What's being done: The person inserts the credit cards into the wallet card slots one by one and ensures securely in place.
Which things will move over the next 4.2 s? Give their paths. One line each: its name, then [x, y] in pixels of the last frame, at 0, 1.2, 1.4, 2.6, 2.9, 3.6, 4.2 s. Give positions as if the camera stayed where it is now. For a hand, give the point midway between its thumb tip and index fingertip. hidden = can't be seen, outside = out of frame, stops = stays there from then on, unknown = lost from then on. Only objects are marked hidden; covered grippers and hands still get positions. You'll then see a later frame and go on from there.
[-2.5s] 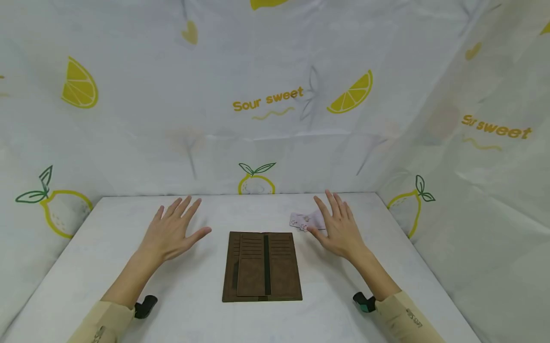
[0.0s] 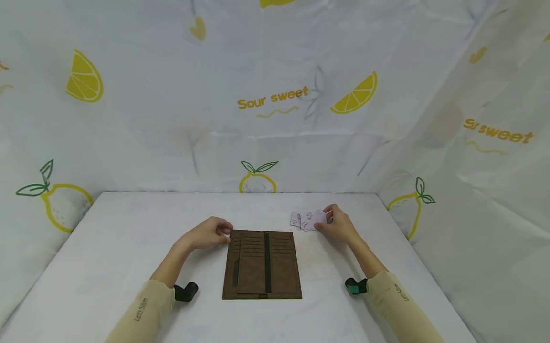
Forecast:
pale pink floral card: [314, 219] [299, 215] [295, 216] [283, 232] [284, 234] [283, 240] [283, 243]
right hand: [327, 220] [314, 207] [309, 207] [294, 220] [293, 221] [289, 226] [287, 231]

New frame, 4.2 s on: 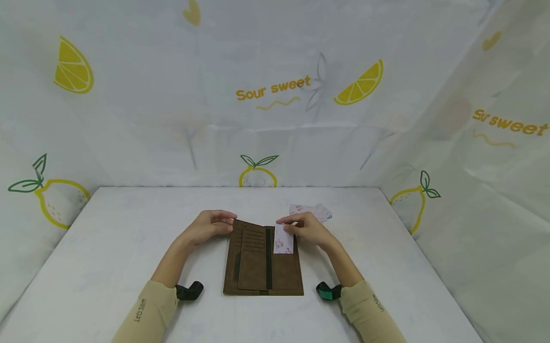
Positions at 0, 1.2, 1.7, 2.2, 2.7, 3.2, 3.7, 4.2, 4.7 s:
pale pink floral card: [284, 239] [285, 242] [284, 244] [284, 248] stops
right hand: [288, 227] [287, 233] [287, 238] [286, 245] [286, 251] [288, 244] [302, 219] [315, 210] [313, 216]

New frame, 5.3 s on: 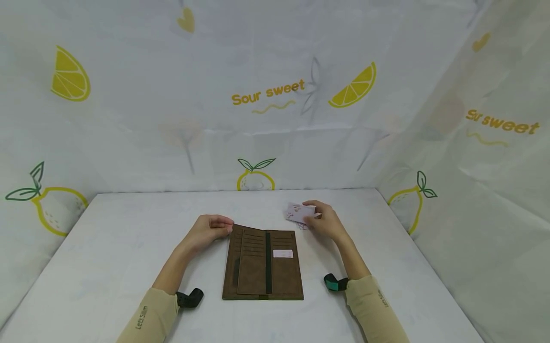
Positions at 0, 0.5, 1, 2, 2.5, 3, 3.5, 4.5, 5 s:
pale pink floral card: [300, 213] [285, 210] [271, 221] [262, 231] [258, 235] [255, 240] [255, 240] [254, 242] [254, 247]
right hand: [311, 211] [300, 204] [283, 212] [272, 219] [266, 223] [262, 227] [261, 230] [261, 236] [260, 245]

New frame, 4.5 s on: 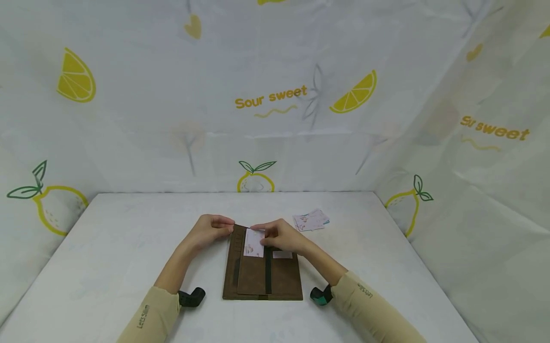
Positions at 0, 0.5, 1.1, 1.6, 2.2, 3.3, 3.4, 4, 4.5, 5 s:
right hand: [261, 237] [260, 246] [264, 249] [265, 253] [265, 255] [293, 227] [298, 224] [321, 222] stops

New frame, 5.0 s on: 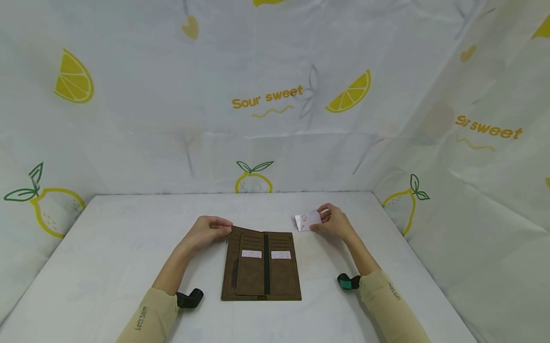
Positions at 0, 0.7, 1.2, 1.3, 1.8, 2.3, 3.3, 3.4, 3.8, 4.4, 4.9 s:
pale pink floral card: [308, 221] [306, 217] [304, 218] [302, 218] [292, 224] [287, 229] [280, 236] stops
right hand: [321, 221] [321, 212] [317, 210] [315, 210] [302, 213] [295, 217] [284, 225] [284, 225] [285, 228] [285, 231] [286, 233]

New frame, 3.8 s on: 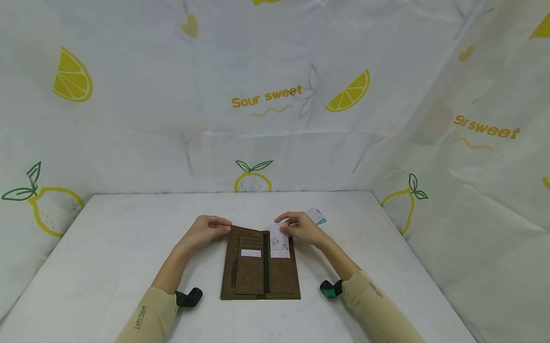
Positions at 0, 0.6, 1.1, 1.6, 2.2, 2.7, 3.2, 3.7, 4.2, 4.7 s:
right hand: [285, 227] [285, 230] [285, 232] [285, 235] [284, 242] [284, 246] [285, 247] [285, 244] [286, 241] [291, 231]

